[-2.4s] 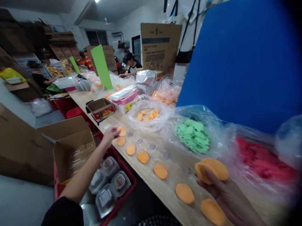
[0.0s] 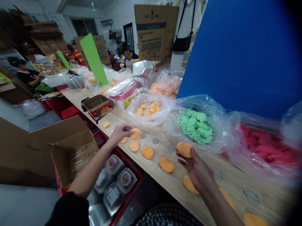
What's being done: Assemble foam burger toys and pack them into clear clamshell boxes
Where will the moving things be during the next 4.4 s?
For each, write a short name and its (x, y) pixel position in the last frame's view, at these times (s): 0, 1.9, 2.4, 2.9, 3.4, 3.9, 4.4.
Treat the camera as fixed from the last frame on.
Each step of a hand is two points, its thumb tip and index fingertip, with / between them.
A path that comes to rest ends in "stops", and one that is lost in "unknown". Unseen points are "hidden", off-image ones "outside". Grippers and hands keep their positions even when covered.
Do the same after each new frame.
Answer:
left hand: (134, 133)/(133, 130) (299, 138)/(301, 117) outside outside outside outside outside

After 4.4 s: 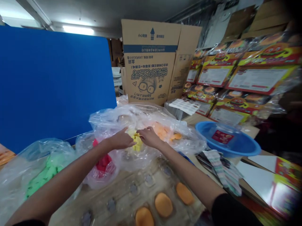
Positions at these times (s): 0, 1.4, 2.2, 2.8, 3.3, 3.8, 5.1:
stack of yellow foam slices: hidden hidden hidden hidden hidden (135, 135) (141, 167)
yellow foam cheese slice: hidden hidden hidden hidden hidden (151, 143) (184, 188)
left hand: (132, 140)/(128, 142) (132, 137)/(138, 136) (131, 143)/(132, 143) (130, 141)/(134, 143) unknown
right hand: (144, 136)/(141, 134) (142, 132)/(141, 126) (141, 140)/(141, 139) (142, 143)/(138, 141) (141, 133)/(141, 132) (156, 140)/(157, 140) (195, 211)/(188, 203)

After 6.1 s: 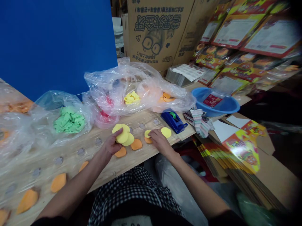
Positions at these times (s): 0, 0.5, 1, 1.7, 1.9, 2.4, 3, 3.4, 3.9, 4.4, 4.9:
stack of yellow foam slices: (123, 134) (121, 136) (109, 140) (107, 149) (106, 152) (89, 154) (86, 158) (72, 161) (66, 175) (38, 193) (37, 206)
yellow foam cheese slice: (148, 134) (153, 138) stops
yellow foam cheese slice: hidden hidden (136, 134) (137, 141) (137, 143) (138, 147) stops
yellow foam cheese slice: hidden hidden hidden hidden (115, 142) (119, 148) (121, 151) (122, 152) (124, 154) stops
yellow foam cheese slice: hidden hidden hidden hidden hidden hidden (95, 159) (103, 160) (105, 162) stops
yellow foam cheese slice: hidden hidden hidden hidden hidden hidden hidden hidden (77, 161) (76, 179) (74, 184)
left hand: (123, 130)/(125, 129) (120, 132)/(122, 130) (110, 136)/(111, 134) (103, 142)/(110, 141) (102, 145)/(110, 144) (84, 149)/(92, 147) (78, 154)/(88, 149) (62, 160)/(73, 154) (59, 171)/(72, 165) (25, 191)/(46, 180) (24, 199)/(45, 187)
right hand: (151, 136)/(147, 136) (139, 139)/(137, 137) (137, 140)/(135, 141) (110, 144)/(112, 138) (109, 142)/(110, 142) (116, 155)/(115, 156) (93, 160)/(98, 158) (103, 158)/(104, 156) (75, 159)/(81, 157) (78, 185)/(80, 184) (38, 189)/(42, 187)

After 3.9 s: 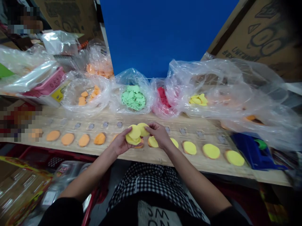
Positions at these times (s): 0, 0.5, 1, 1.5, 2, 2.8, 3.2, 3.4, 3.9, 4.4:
stack of yellow foam slices: (134, 135) (115, 136) (114, 143) (92, 144) (92, 144) (91, 146) (71, 151) (66, 150) (73, 148) hidden
yellow foam cheese slice: (143, 129) (136, 141) (136, 144) stops
yellow foam cheese slice: hidden hidden (115, 136) (113, 142) (116, 143) stops
yellow foam cheese slice: hidden hidden hidden hidden hidden (92, 141) (96, 139) (96, 141) (98, 140) (98, 140)
left hand: (131, 129)/(138, 130) (110, 130)/(119, 130) (109, 134)/(119, 134) (86, 138)/(96, 135) (86, 140)/(95, 135) (85, 140)/(95, 137) (65, 150)/(74, 142) (61, 149)/(69, 143) (72, 147)/(77, 140) (50, 144)/(48, 141)
right hand: (145, 127)/(146, 128) (137, 147)/(137, 147) (117, 133)/(118, 133) (114, 145)/(116, 147) (117, 142)/(116, 140) (90, 145)/(92, 143) (96, 135)/(96, 133) (96, 139)/(95, 137) (78, 139)/(79, 137) (81, 142)/(79, 140)

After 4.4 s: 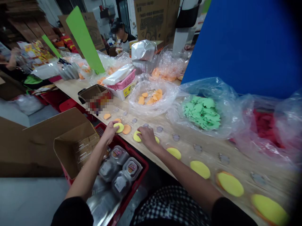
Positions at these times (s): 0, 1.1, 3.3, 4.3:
yellow foam cheese slice: (118, 127) hidden (125, 128) (125, 128)
handful of yellow foam slices: hidden hidden (221, 125) (109, 141)
yellow foam cheese slice: hidden hidden (289, 134) (115, 123)
right hand: (138, 134)/(138, 132) outside (283, 129)/(279, 130) (114, 120)/(113, 118)

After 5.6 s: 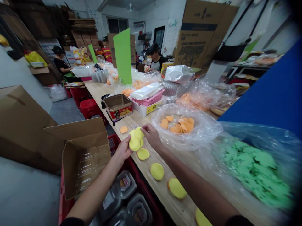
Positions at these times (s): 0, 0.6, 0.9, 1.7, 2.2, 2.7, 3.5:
handful of yellow foam slices: (135, 142) (278, 179) hidden hidden hidden hidden hidden
yellow foam cheese slice: (139, 132) outside hidden (138, 130) (126, 127) (127, 128) hidden
left hand: (132, 135)/(136, 135) (275, 165)/(286, 170) unknown
right hand: (143, 129)/(143, 130) outside unknown

